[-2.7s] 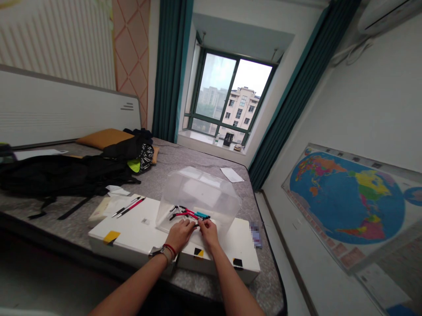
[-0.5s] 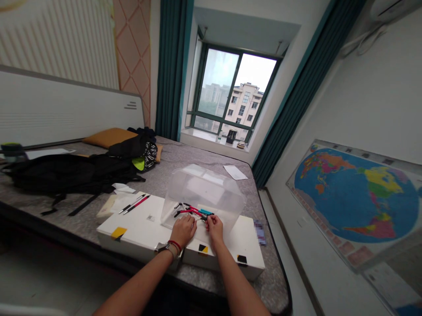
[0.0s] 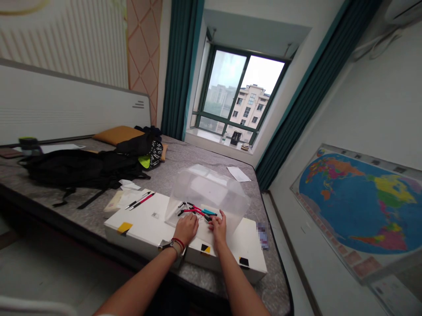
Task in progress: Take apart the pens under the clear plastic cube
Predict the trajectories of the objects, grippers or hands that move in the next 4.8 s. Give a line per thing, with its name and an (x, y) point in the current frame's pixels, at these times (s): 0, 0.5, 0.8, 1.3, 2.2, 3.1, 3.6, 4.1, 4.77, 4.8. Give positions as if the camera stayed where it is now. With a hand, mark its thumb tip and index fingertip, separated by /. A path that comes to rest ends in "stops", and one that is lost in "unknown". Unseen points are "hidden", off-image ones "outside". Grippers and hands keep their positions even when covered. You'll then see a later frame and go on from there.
left hand: (198, 220)/(197, 222) (201, 222)/(200, 224) (200, 222)/(200, 224) (199, 221)/(199, 223) (201, 223)/(202, 223) (197, 222)/(202, 216) (199, 223)/(204, 219) (192, 214)/(195, 212) (201, 221)/(201, 217) (201, 221)/(201, 218)
right hand: (213, 217)/(216, 212) (206, 219)/(206, 221) (207, 218)/(207, 219) (210, 218)/(211, 218) (206, 221)/(205, 220) (214, 215)/(218, 211) (212, 217)/(210, 220) unknown

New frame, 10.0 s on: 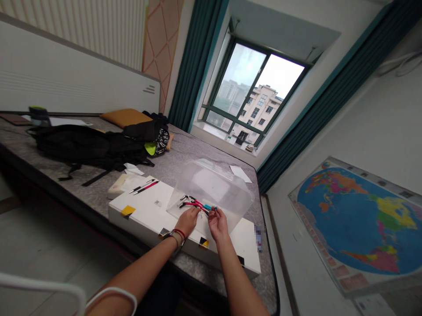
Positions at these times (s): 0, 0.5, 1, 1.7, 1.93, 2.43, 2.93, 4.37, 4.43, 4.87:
right hand: (216, 208)/(217, 208) (211, 209)/(213, 205) (212, 208)/(213, 205) (211, 204)/(210, 204) (207, 205)/(208, 203) (190, 198)/(191, 196) (193, 195)/(192, 194) (217, 208)/(215, 208) (221, 207)/(219, 207) (222, 203)/(221, 205)

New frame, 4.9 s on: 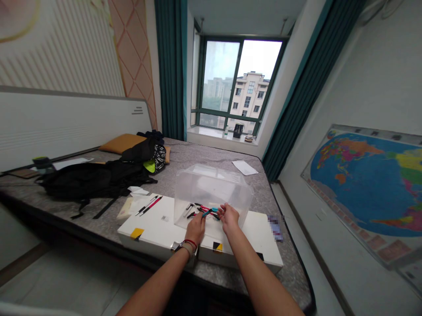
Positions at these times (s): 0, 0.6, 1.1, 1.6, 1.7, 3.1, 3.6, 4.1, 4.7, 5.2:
red pen with black grip: (151, 206) (151, 206) (151, 206) (151, 206) (151, 206) (151, 206) (155, 203) (160, 213) (207, 220) (206, 220)
teal pen: (206, 213) (209, 218) (209, 212) (199, 207) (198, 207) (198, 214) stops
left hand: (204, 217)/(206, 215) (207, 221)/(209, 220) (204, 221)/(208, 219) (203, 222)/(206, 220) (203, 222)/(207, 220) (158, 206)/(155, 202) (155, 208)/(152, 207) (159, 217)/(156, 216) (205, 225)/(206, 224) (201, 221)/(199, 220)
right hand: (226, 202)/(225, 205) (212, 215)/(213, 215) (213, 204)/(214, 206) unknown

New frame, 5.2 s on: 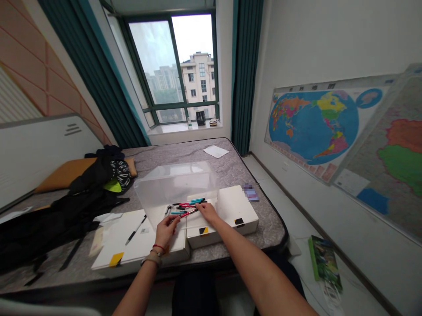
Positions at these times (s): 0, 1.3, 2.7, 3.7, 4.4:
left hand: (180, 217)/(179, 217) (176, 216)/(178, 226) (170, 214)/(174, 226) (180, 218)/(182, 217) (185, 205)/(187, 205)

